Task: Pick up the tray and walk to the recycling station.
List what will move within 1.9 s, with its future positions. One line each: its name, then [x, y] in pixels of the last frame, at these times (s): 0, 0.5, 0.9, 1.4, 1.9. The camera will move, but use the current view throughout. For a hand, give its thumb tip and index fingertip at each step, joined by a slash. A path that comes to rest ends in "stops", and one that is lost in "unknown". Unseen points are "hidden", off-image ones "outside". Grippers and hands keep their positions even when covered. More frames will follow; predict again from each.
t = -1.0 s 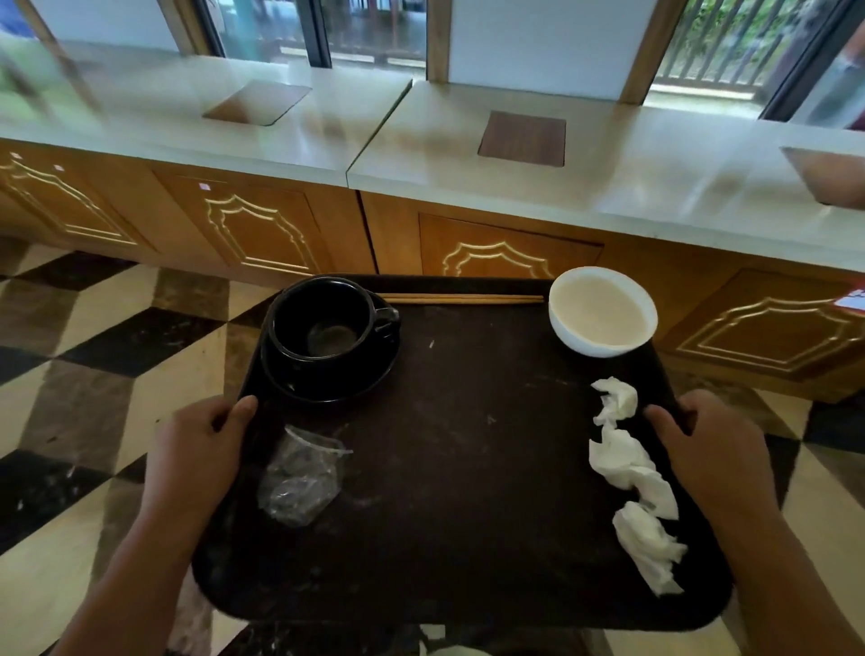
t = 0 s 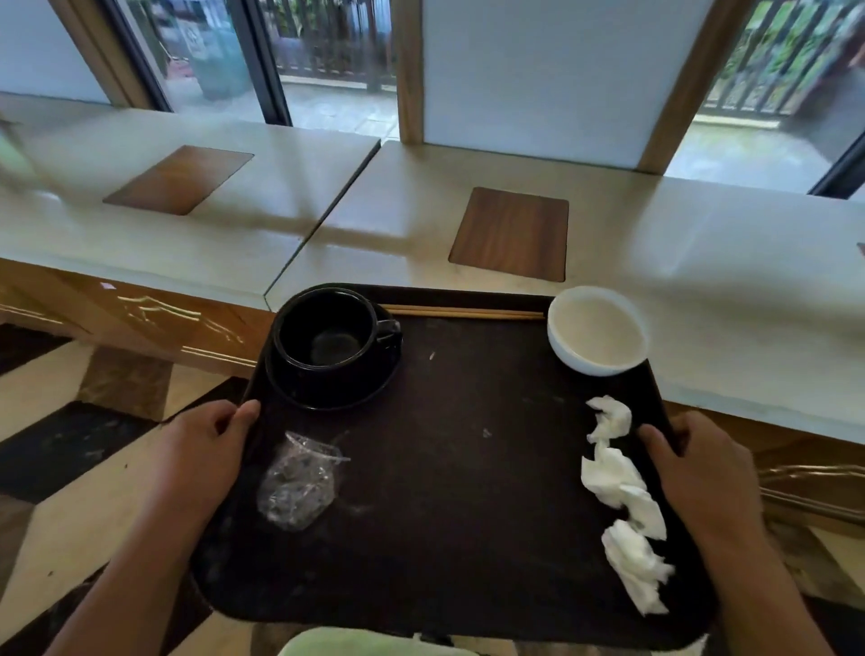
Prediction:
dark serving tray with dishes and trash: [457, 457] [474, 297] [502, 270] [511, 274] [507, 279]
left hand: [252, 400]/[252, 435] [345, 255]/[333, 280] [394, 239]/[388, 259] [413, 247]/[406, 263] [412, 254]/[407, 266]
right hand: [643, 429]/[660, 440] [609, 301]/[617, 311] [617, 274]/[623, 283] [608, 281]/[614, 288] [604, 289]/[609, 295]

